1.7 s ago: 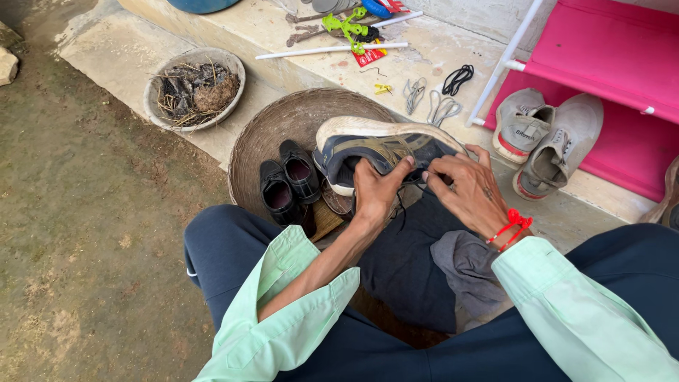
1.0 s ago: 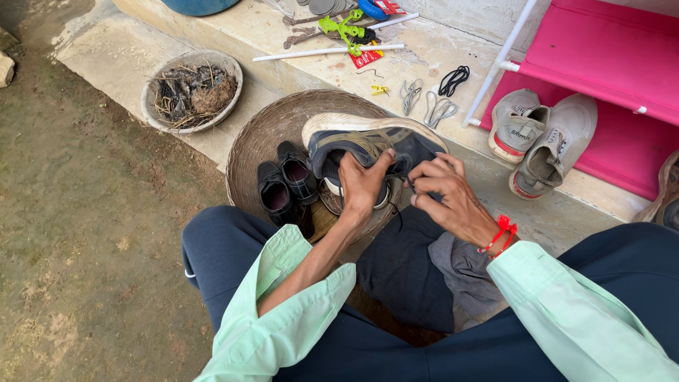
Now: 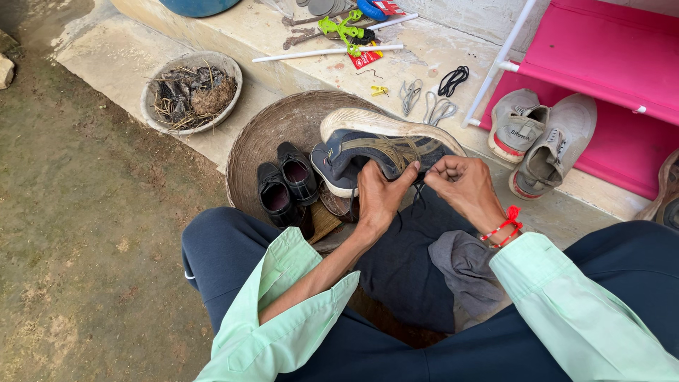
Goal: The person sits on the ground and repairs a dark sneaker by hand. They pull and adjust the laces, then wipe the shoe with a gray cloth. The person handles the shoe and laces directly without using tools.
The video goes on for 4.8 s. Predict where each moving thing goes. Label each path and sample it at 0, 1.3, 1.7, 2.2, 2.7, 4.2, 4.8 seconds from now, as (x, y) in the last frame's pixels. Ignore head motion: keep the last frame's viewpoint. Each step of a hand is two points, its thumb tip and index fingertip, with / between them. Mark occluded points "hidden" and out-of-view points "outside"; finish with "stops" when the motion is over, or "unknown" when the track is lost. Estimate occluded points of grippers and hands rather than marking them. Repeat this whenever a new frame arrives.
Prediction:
dark sneaker with tan stripes: (390, 142) (378, 145) (378, 147) (388, 146) (389, 148) (387, 148) (379, 150)
black shoelace: (417, 185) (408, 186) (407, 185) (414, 185) (416, 187) (415, 186) (403, 187)
left hand: (417, 164)/(408, 163) (398, 151)/(389, 155) (398, 152)/(395, 154) (412, 159)/(406, 161) (413, 161)/(407, 162) (412, 162)/(404, 159) (401, 157)/(393, 155)
right hand: (429, 175)/(432, 181) (418, 192)/(422, 202) (417, 172)/(425, 174) (421, 172)/(423, 176) (424, 172)/(426, 179) (423, 177)/(423, 183) (415, 176)/(422, 179)

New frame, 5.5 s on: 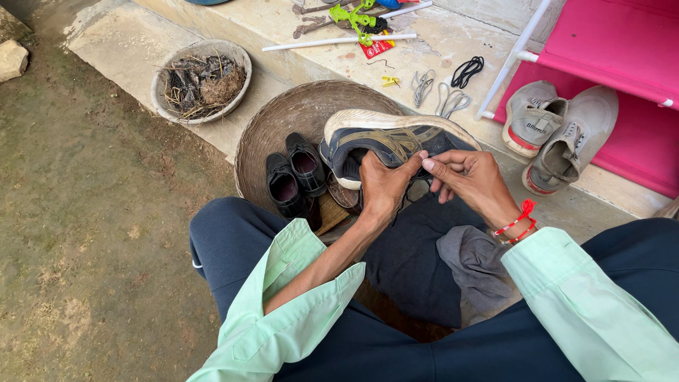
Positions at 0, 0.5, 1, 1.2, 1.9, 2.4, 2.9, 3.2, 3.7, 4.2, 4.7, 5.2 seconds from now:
left hand: (423, 153)/(418, 156) (419, 150)/(414, 151) (417, 150)/(412, 150) (416, 148)/(411, 149) (423, 153)/(416, 152) (421, 152)/(416, 153) (420, 151)/(414, 153) (412, 148)/(407, 150) (423, 154)/(416, 153) (409, 148)/(403, 149) (420, 154)/(415, 150) (413, 149)/(409, 147)
right hand: (429, 164)/(425, 168) (431, 164)/(430, 170) (435, 167)/(433, 172) (434, 166)/(434, 171) (437, 170)/(433, 173) (433, 172)/(439, 175) (432, 177)/(435, 179) (432, 179)/(433, 180) (435, 178)/(438, 175) (431, 172)/(433, 177) (434, 172)/(433, 171) (435, 175)/(434, 177)

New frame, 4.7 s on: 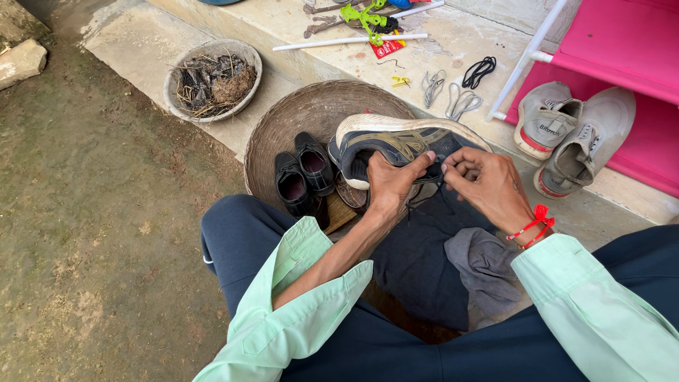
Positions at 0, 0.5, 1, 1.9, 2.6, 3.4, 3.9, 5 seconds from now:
right hand: (445, 172)/(445, 170) (446, 175)/(445, 177) (445, 172)/(454, 172) (439, 179)/(450, 182) (445, 180)/(445, 185) (444, 180)/(444, 183) (435, 176)/(443, 174) (447, 178)/(448, 183)

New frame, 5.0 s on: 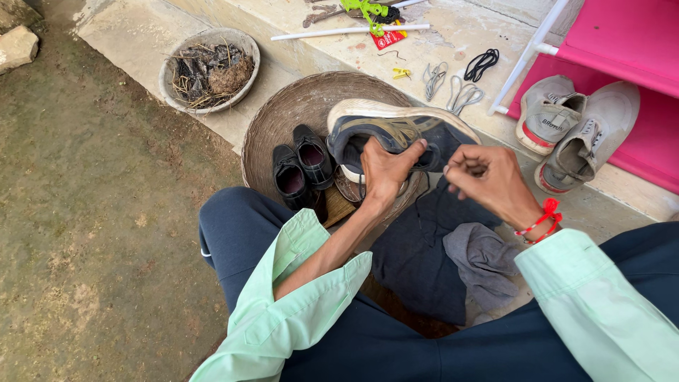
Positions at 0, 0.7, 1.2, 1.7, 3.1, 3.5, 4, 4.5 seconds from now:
black shoelace: (430, 180) (440, 180) (442, 193) (435, 179) (436, 179) (437, 184) (435, 198) (444, 187)
left hand: (423, 141)/(414, 139) (438, 153)/(427, 147) (433, 147)/(425, 143) (433, 147)/(427, 148) (431, 146)/(426, 144) (433, 152)/(428, 150) (418, 141)/(413, 142) (408, 137)/(403, 131)
right hand: (448, 170)/(449, 176) (447, 170)/(456, 184) (460, 174)/(465, 191) (439, 164)/(451, 164) (442, 163)/(454, 168) (443, 169)/(457, 167) (448, 167)/(456, 172) (467, 141)/(473, 128)

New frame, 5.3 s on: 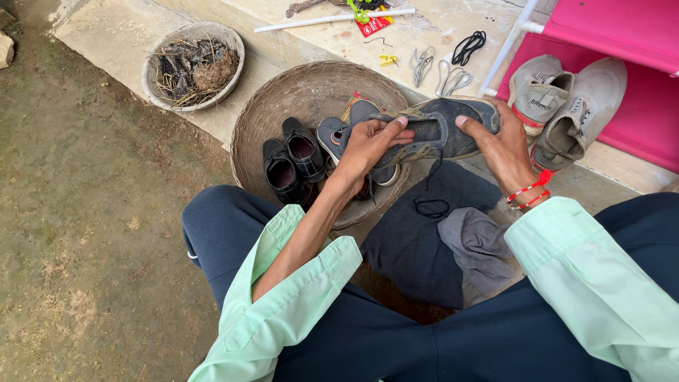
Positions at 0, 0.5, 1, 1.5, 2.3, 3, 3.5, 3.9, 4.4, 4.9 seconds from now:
dark sneaker with tan stripes: (422, 129) (440, 141) (416, 149) (402, 144) (407, 146) (416, 122) (412, 120) (406, 123) (400, 124) (408, 133)
black shoelace: (431, 199) (431, 199) (431, 199) hidden hidden (423, 194) (425, 193) (426, 194) (421, 199) (416, 200)
left hand: (401, 119)/(406, 129) (430, 172)/(424, 159) (419, 150)/(410, 144) (406, 135)/(402, 141) (419, 143)/(399, 145) (419, 148)/(411, 132) (415, 146)/(406, 131) (408, 139)/(402, 123) (402, 137)/(393, 122) (416, 152)/(414, 135)
right hand: (461, 120)/(475, 102) (451, 124)/(469, 108) (449, 119)/(472, 89) (432, 171)/(430, 142) (429, 147)/(433, 128) (431, 145)/(441, 140) (429, 146)/(435, 146) (431, 148)/(432, 149) (432, 154)/(434, 157) (428, 149)/(437, 146)

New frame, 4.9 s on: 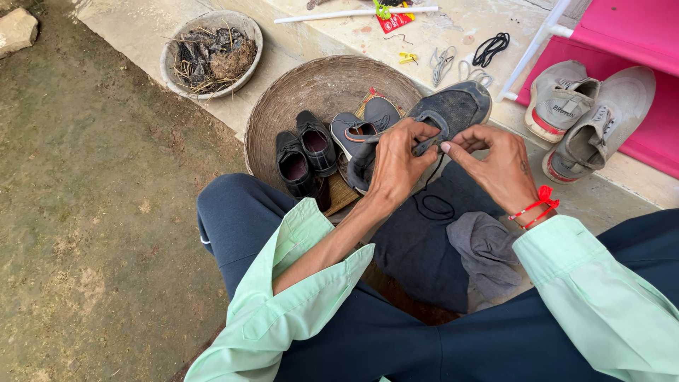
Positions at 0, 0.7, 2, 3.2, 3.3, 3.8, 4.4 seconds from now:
right hand: (447, 147)/(455, 145) (455, 148)/(455, 156) (448, 150)/(457, 148) (461, 147)/(457, 151) (466, 147)/(456, 151) (448, 147)/(454, 151) (466, 141)/(450, 152)

